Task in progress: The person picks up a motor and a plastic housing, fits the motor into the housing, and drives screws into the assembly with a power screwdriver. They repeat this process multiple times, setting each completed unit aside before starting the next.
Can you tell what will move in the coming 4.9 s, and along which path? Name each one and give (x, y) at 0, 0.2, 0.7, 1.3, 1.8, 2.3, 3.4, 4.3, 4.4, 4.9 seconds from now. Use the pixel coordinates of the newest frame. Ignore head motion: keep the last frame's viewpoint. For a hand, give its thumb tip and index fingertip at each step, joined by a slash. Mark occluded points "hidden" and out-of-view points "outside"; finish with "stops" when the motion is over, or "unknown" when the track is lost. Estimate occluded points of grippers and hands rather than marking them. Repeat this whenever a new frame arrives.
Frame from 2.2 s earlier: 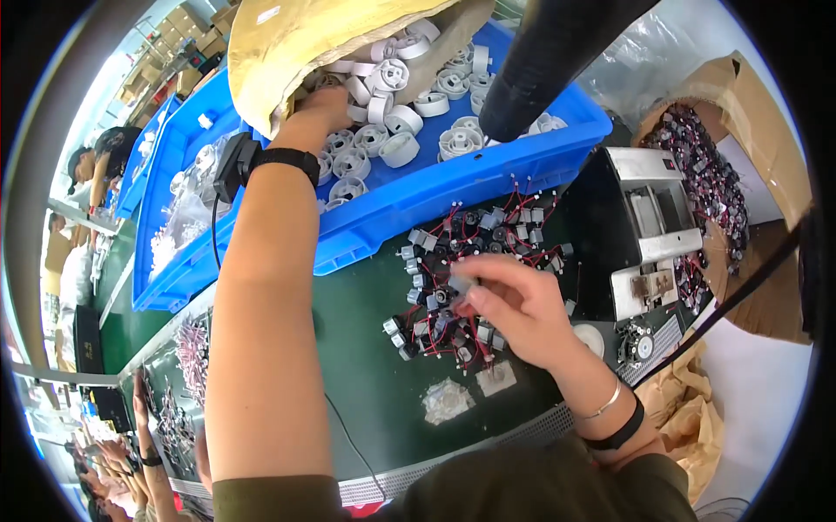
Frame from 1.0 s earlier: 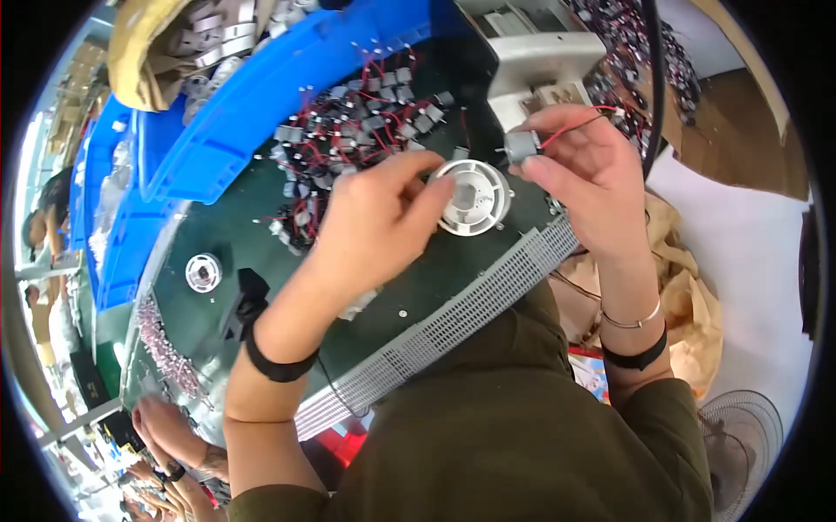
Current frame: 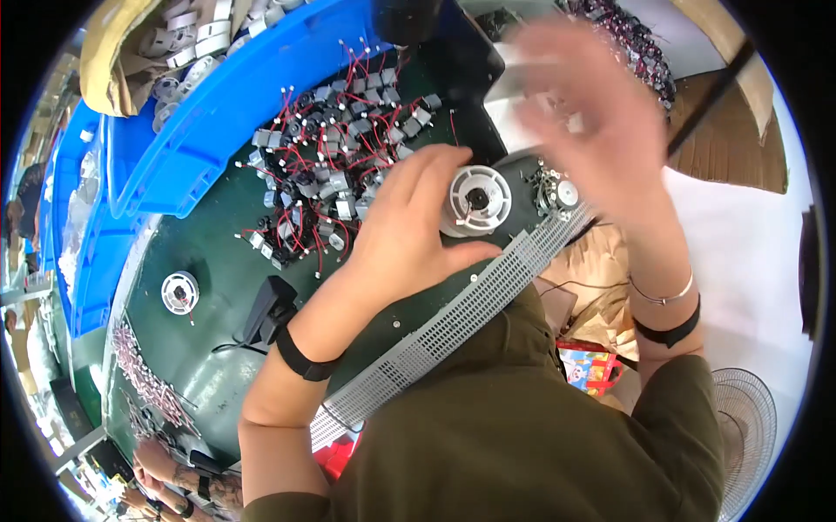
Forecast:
black power screwdriver: (405, 18) outside (622, 31) (638, 102) (656, 133) (615, 128) (626, 109) outside stops
round white plastic housing: (477, 200) (485, 203) (476, 202) (474, 207) (475, 206) (486, 201) (488, 201) (177, 282) stops
left hand: (480, 242)/(472, 162) (478, 243)/(486, 200) (471, 240)/(474, 205) (466, 244)/(471, 211) (471, 242)/(475, 211) (481, 238)/(485, 208) (487, 238)/(485, 207) (145, 108)/(125, 104) (191, 73)/(172, 62) (223, 77)/(215, 49)

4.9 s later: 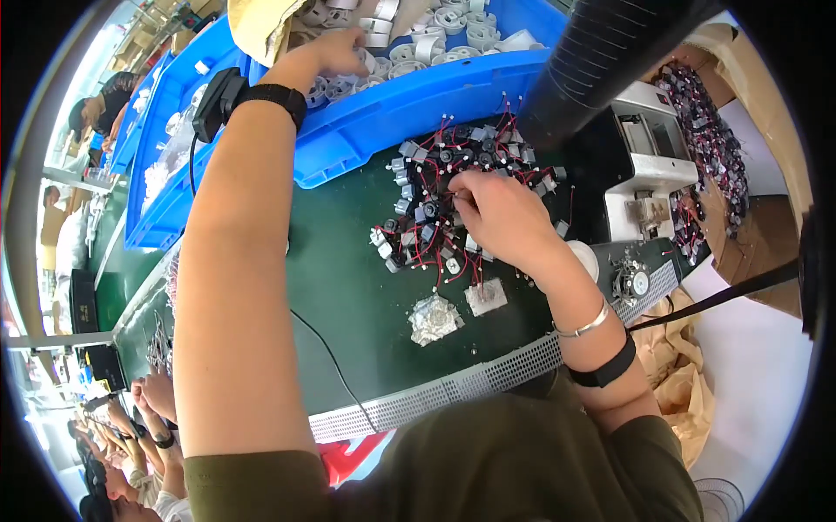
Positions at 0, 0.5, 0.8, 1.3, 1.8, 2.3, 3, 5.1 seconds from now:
black power screwdriver: (607, 55) (607, 55) (607, 55) (607, 55) (607, 55) (534, 38) (717, 221) (715, 231)
round white plastic housing: (364, 60) (332, 66) (510, 263) (576, 270) (575, 270) (577, 274) (567, 272) hidden
small grey motor with wires: hidden (435, 206) (538, 204) (596, 261) (577, 269) (576, 275) (564, 271) hidden
left hand: (369, 73)/(365, 43) (351, 88)/(322, 35) (507, 290)/(507, 212) (573, 287)/(581, 239) (565, 296)/(591, 238) (569, 302)/(584, 274) (555, 297)/(570, 271) unknown
right hand: (459, 202)/(460, 192) (442, 213)/(460, 197) (540, 206)/(541, 180) (603, 277)/(605, 249) (591, 283)/(582, 268) outside (738, 197)/(746, 162) (733, 205)/(745, 172)

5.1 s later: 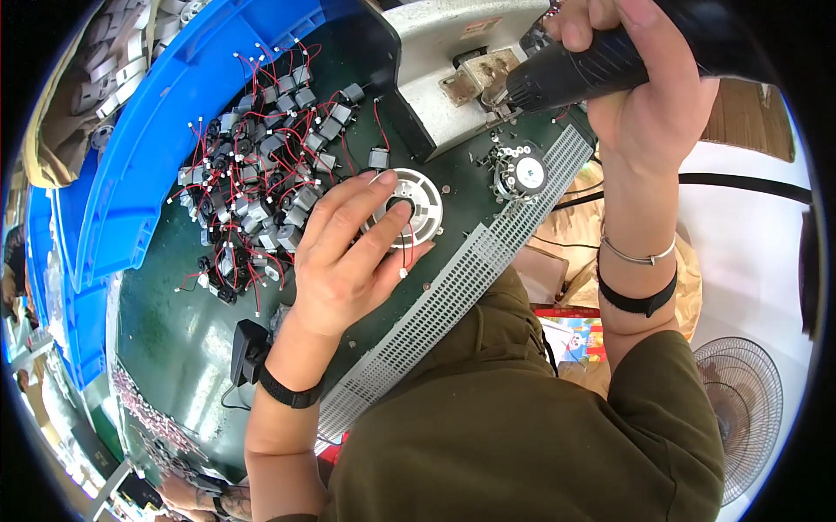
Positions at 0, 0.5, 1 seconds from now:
black power screwdriver: (614, 61) (632, 88) (549, 75)
right hand: outside (680, 21)/outside outside

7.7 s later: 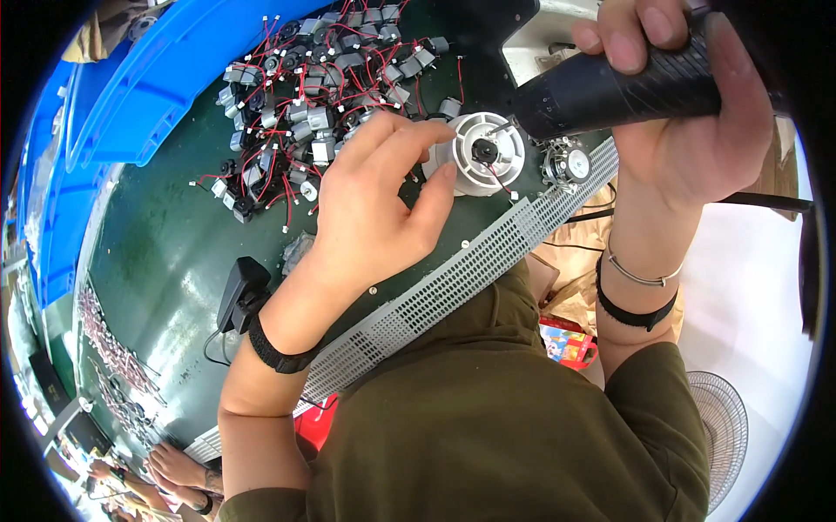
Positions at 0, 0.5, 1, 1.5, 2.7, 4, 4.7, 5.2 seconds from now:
black power screwdriver: (640, 86) (610, 70) (638, 26) hidden hidden hidden hidden hidden
round white plastic housing: (486, 153) (485, 154) (486, 146) (155, 251) hidden hidden hidden hidden
small grey motor with wires: (485, 151) (484, 153) (484, 148) (155, 251) hidden hidden hidden hidden
round white plastic housing: hidden hidden hidden hidden outside (449, 147) (472, 158) (478, 150)
small grey motor with wires: hidden hidden hidden hidden (323, 158) (466, 160) (485, 156) (479, 150)
round white plastic housing: hidden hidden hidden hidden (155, 3) hidden (252, 114) (252, 114)
left hand: (441, 168)/(446, 137) (462, 198)/(471, 153) (493, 192)/(485, 158) (171, 262)/(132, 237) (164, 24)/outside (326, 175)/(398, 72) (481, 197)/(464, 116) (482, 196)/(452, 117)

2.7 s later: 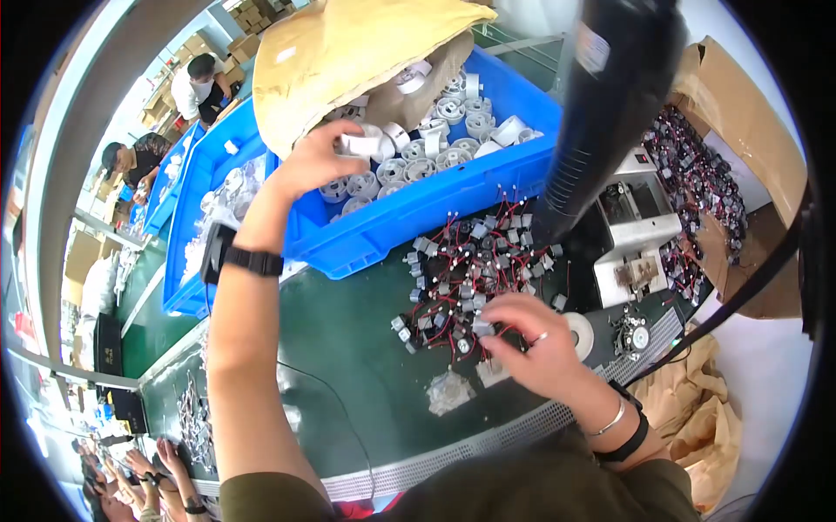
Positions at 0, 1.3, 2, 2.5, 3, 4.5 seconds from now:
black power screwdriver: (607, 104) (607, 104) (607, 104) (576, 118) (537, 136) (681, 299)
round white plastic housing: (372, 141) (553, 328) (567, 335) stops
small grey motor with wires: (483, 326) (561, 336) (573, 333) (570, 329) (574, 335) (563, 330)
round white plastic housing: (357, 145) hidden (442, 285) stops
left hand: (367, 172)/(369, 140) (474, 332)/(529, 275) (568, 359)/(564, 307) (568, 359)/(557, 307) (560, 368)/(574, 342) (562, 357)/(564, 335)
right hand: (487, 342)/(487, 318) (567, 351)/(564, 330) (576, 348)/(583, 323) (592, 320)/(596, 279) (507, 40)/(500, 16) (705, 276)/(705, 188)

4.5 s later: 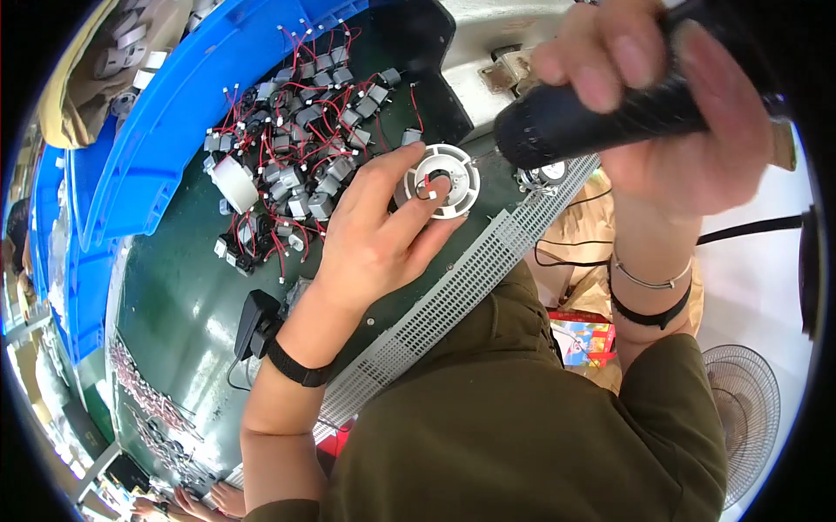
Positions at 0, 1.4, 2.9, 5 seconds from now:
black power screwdriver: (627, 107) (600, 75) (281, 6) outside
round white plastic housing: (441, 181) (441, 182) (127, 381) hidden
small grey motor with wires: (439, 181) (457, 180) hidden hidden
round white plastic housing: (235, 184) (235, 184) (200, 218) (450, 177)
small grey motor with wires: hidden hidden (337, 118) (448, 179)
left hand: (450, 219)/(441, 188) (465, 218)/(456, 183) (210, 235)/(180, 195) (451, 216)/(449, 180)

